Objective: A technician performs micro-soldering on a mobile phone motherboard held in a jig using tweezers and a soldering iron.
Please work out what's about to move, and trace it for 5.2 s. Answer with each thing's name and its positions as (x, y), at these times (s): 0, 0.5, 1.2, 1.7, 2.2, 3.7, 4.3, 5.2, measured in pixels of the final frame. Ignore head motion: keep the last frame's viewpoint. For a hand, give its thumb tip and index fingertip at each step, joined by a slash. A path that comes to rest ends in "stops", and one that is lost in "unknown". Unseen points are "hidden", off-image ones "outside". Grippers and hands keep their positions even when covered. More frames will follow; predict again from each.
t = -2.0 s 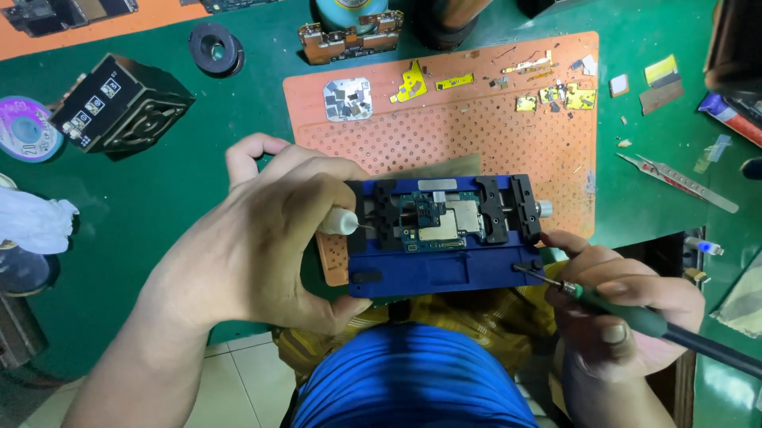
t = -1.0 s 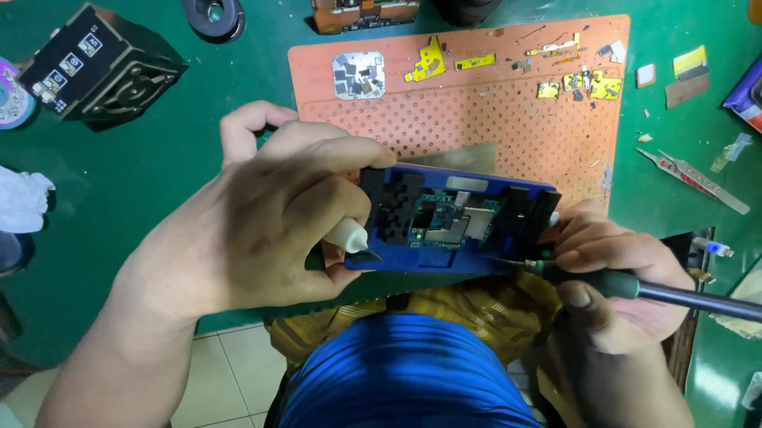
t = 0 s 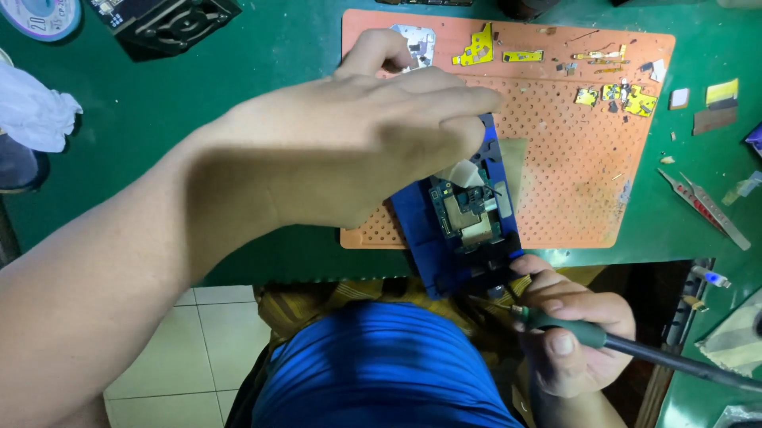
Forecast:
green-grip soldering iron: (593, 335) (583, 322) (552, 297) (542, 302) stops
small needle-tip flux bottle: (460, 174) (376, 238) (321, 309) (324, 304) stops
left hand: (327, 146)/(413, 163) (383, 245)/(373, 225) (360, 273)/(338, 277) (362, 267)/(339, 276) (362, 264)/(340, 273) stops
right hand: (557, 337)/(553, 313) (541, 317)/(546, 292) (504, 290)/(514, 270) (498, 289)/(502, 274) stops

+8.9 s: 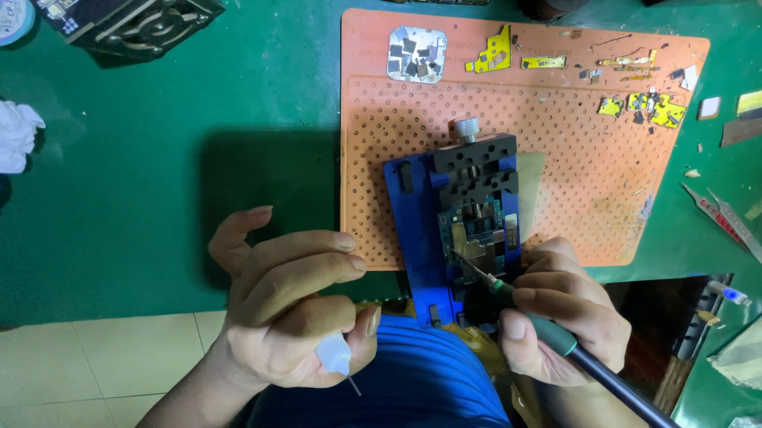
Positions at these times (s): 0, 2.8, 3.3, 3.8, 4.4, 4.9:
blue jig with phone motherboard: (460, 231) (460, 231) (460, 231) (460, 231) (450, 251) (435, 242)
small needle-tip flux bottle: (333, 352) (205, 291) (499, 300) outside outside outside
left hand: (373, 305)/(348, 319) (194, 385)/(191, 355) outside outside (468, 397)/(413, 366) (411, 401)/(359, 393)

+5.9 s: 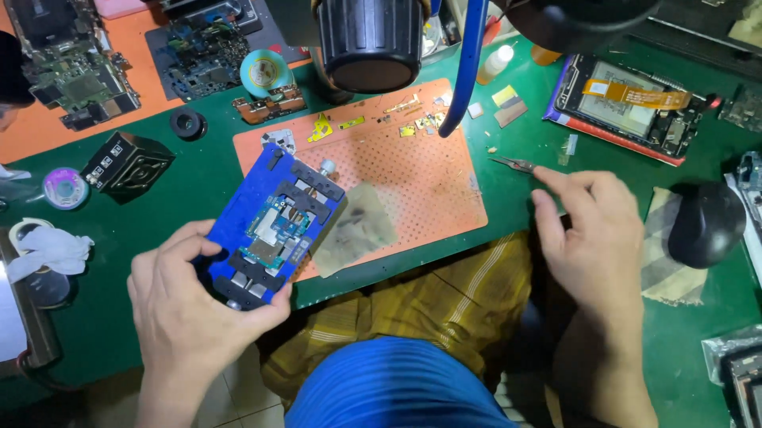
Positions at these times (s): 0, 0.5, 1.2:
blue jig with phone motherboard: (274, 228) (360, 230) (319, 243)
metal tweezers with red markings: (524, 166) (581, 171) (538, 197)
left hand: (286, 294)/(211, 248) (322, 281)/(308, 214) (102, 269)/(70, 243)
right hand: (533, 199)/(530, 180) (593, 185)/(592, 173) (536, 228)/(534, 206)

